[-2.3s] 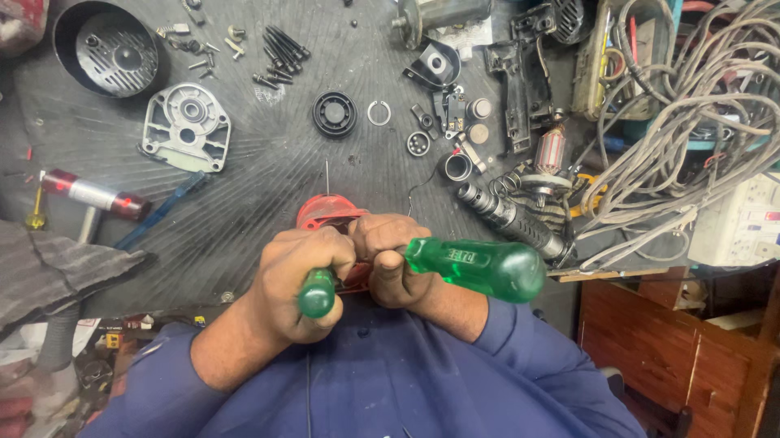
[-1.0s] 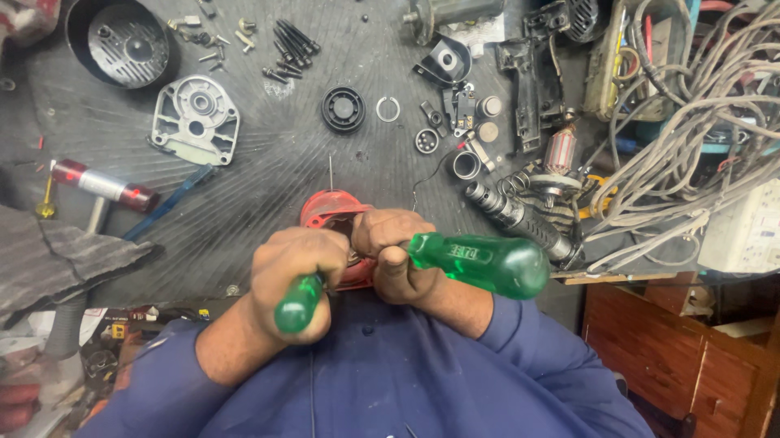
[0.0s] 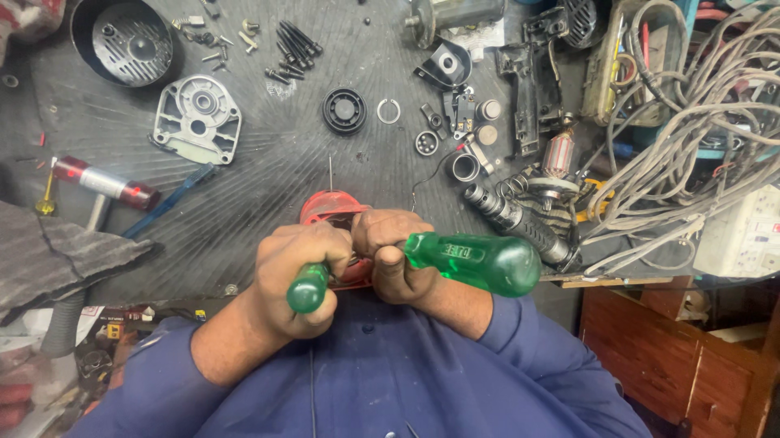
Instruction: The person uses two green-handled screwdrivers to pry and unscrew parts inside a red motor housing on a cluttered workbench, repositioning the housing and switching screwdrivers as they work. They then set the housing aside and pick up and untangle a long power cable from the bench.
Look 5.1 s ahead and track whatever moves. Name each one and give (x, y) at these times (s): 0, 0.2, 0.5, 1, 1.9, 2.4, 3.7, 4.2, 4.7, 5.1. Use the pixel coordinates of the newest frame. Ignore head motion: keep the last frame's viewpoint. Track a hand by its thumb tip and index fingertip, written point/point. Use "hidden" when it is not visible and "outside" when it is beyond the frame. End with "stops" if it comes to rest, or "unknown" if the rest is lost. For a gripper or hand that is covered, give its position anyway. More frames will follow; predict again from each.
small green-handled screwdriver: (308, 287) (313, 282) (288, 286) (303, 273) (300, 270) (295, 277) (311, 275) (292, 298) (311, 280) (299, 298)
large green-handled screwdriver: (463, 259) (452, 269) (465, 249) (462, 245) (461, 251) (478, 256) (453, 268) (441, 277) stops
left hand: (341, 290)/(336, 267) (342, 293)/(337, 267) (316, 297)/(324, 268) (321, 297)/(330, 266) (316, 296)/(324, 262) (318, 301)/(320, 267) (333, 291)/(330, 264) (325, 305)/(320, 272) (337, 297)/(330, 266) (336, 294)/(326, 272)
right hand: (388, 258)/(369, 248) (384, 261)/(368, 254) (389, 257)/(381, 259) (391, 259)/(385, 259) (394, 265)/(384, 262) (398, 264)/(385, 263) (386, 267)/(374, 264) (380, 274)/(364, 261) stops

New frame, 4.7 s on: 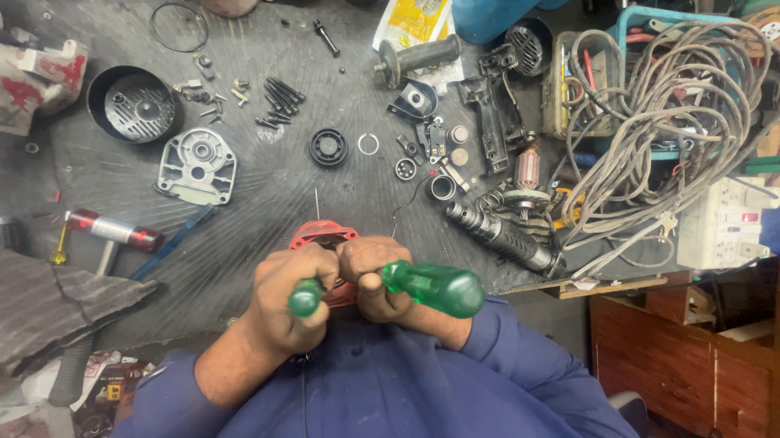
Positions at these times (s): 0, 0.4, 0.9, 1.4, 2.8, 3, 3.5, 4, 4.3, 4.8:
small green-handled screwdriver: (306, 297) (296, 315) (289, 297) (281, 320) (285, 316) (283, 297) (253, 287) (284, 281) (280, 305) (275, 301)
large green-handled screwdriver: (427, 285) (425, 282) (421, 285) (424, 282) (415, 272) (410, 273) (431, 235) (433, 241) (428, 246) (426, 241)
left hand: (329, 307)/(323, 285) (329, 306)/(320, 291) (312, 308)/(314, 284) (313, 306)/(310, 294) (312, 322)/(310, 294) (295, 302)/(307, 272) (278, 303)/(295, 262) (297, 296)/(312, 268) (311, 305)/(313, 280) (308, 302)/(307, 273)
right hand: (368, 285)/(355, 275) (363, 285)/(352, 277) (364, 283)/(353, 275) (367, 283)/(355, 276) (355, 278)/(347, 275) (347, 276)/(348, 278) (361, 264)/(357, 267) (369, 265)/(357, 258) (365, 270)/(364, 273) (363, 268)/(360, 269)

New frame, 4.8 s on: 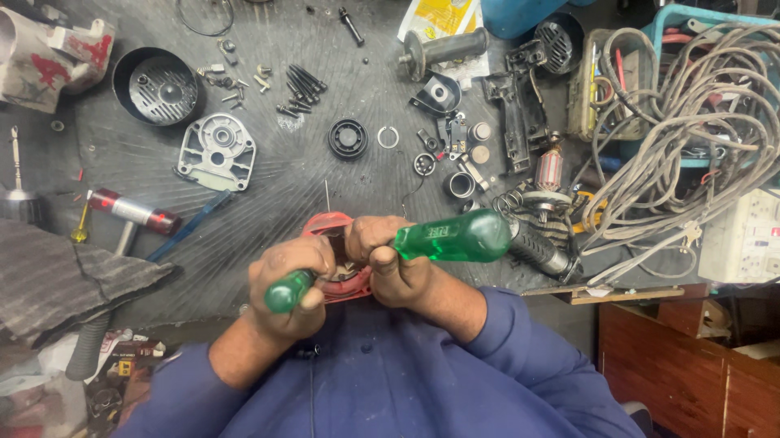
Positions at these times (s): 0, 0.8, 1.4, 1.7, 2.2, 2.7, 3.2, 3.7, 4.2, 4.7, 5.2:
small green-handled screwdriver: (290, 291) (310, 280) (304, 264) (307, 262) (303, 264) (314, 267) (316, 266) (310, 269) (306, 270) (303, 266) (303, 256)
large green-handled screwdriver: (445, 238) (473, 244) (442, 239) (433, 234) (432, 239) (428, 245) (438, 255) (427, 255) (426, 243) (422, 241) (415, 243)
left hand: (323, 294)/(323, 265) (340, 269)/(332, 259) (325, 273)/(330, 252) (325, 274)/(330, 252) (322, 274)/(329, 255) (331, 279)/(334, 253) (330, 280)/(336, 255) (330, 279)/(333, 256) (328, 279)/(330, 255) (325, 277)/(330, 253) (323, 269)/(330, 247)
right hand: (380, 263)/(375, 263) (399, 261)/(385, 266) (380, 261)/(377, 261) (379, 258)/(373, 255) (377, 262)/(364, 255) (375, 264)/(362, 257) (379, 268)/(376, 270) (370, 267)/(370, 271) (370, 260)/(361, 256) (367, 258)/(359, 254) (361, 260)/(363, 267)

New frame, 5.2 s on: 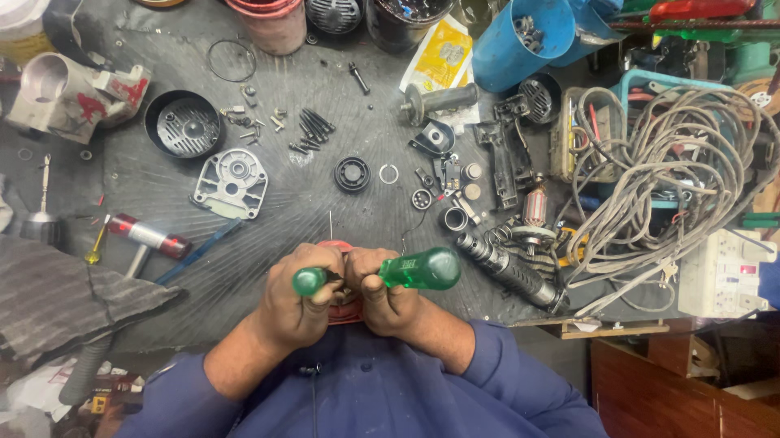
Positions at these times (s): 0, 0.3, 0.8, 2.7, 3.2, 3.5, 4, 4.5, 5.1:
small green-handled screwdriver: (311, 280) (308, 275) (306, 278) (346, 272) (333, 279) (308, 282) (336, 312) (315, 284) (317, 283)
large green-handled screwdriver: (414, 270) (415, 274) (415, 274) (425, 284) (431, 286) (498, 276) (466, 291) (444, 279) (444, 288)
left hand: (330, 292)/(335, 272) (328, 286)/(333, 271) (323, 294)/(330, 277) (379, 294)/(356, 266) (346, 289)/(348, 271) (331, 280)/(335, 275) (343, 317)/(354, 292) (329, 296)/(339, 276) (337, 294)/(339, 280)
right hand: (365, 284)/(364, 293) (369, 287)/(362, 290) (374, 288)/(365, 290) (615, 413)/(716, 334) (385, 295)/(381, 285) (446, 299)/(423, 278) (418, 305)/(405, 298) (406, 297)/(394, 296) (404, 301)/(394, 299)

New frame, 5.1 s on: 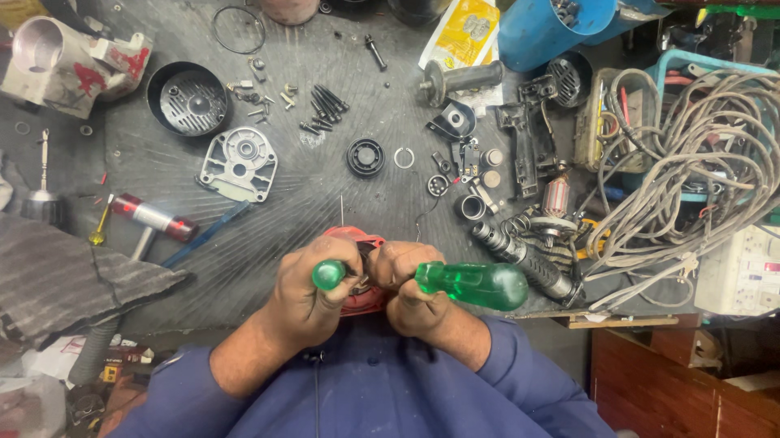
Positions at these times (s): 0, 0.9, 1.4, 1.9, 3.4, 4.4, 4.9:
small green-handled screwdriver: (330, 274) (344, 255) (336, 254) (343, 261) (351, 273) (337, 269) (352, 275)
large green-handled screwdriver: (463, 282) (452, 282) (453, 283) (449, 290) (463, 326) (467, 325) (480, 334)
left hand: (351, 287)/(353, 270) (342, 275)/(359, 266) (339, 276)/(357, 262) (346, 275)/(358, 264) (348, 293)/(362, 273) (339, 285)/(356, 271) (350, 291)/(363, 274)
right hand: (422, 297)/(408, 291) (428, 299)/(403, 290) (426, 297)/(403, 292) (413, 300)/(404, 294) (440, 320)/(403, 308) (445, 316)/(407, 308) (461, 323)/(418, 313)

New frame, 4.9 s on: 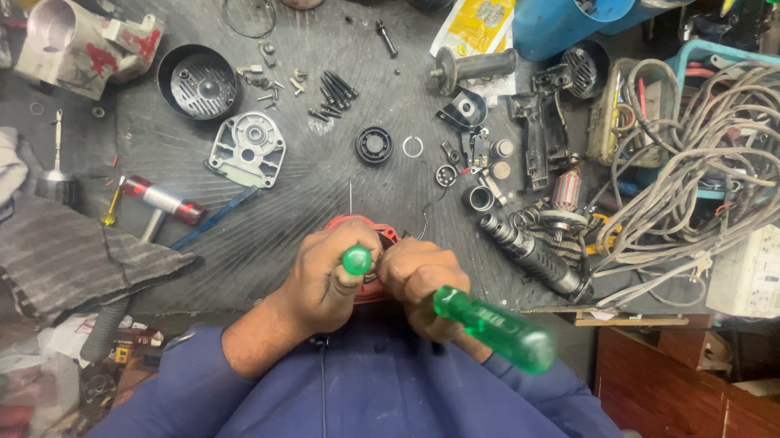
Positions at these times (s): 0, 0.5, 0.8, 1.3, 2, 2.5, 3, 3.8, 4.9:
small green-handled screwdriver: (357, 260) (348, 250) (349, 255) (342, 259) (322, 281) (334, 254) (338, 262) (345, 268) (345, 262)
large green-handled screwdriver: (484, 324) (480, 290) (482, 291) (476, 307) (463, 319) (464, 314) (466, 319) (470, 321) (456, 307)
left hand: (354, 275)/(369, 261) (343, 268)/(362, 257) (350, 267)/(365, 259) (350, 266)/(358, 261) (335, 294)/(346, 271) (338, 270)/(350, 260) (344, 269)/(354, 263) (347, 278)/(358, 267) (348, 277)/(357, 262)
right hand: (465, 311)/(423, 302) (456, 281)/(418, 271) (437, 291)/(407, 282) (432, 297)/(413, 290) (425, 304)/(408, 294) (433, 303)/(409, 292) (425, 302)/(408, 296) stops

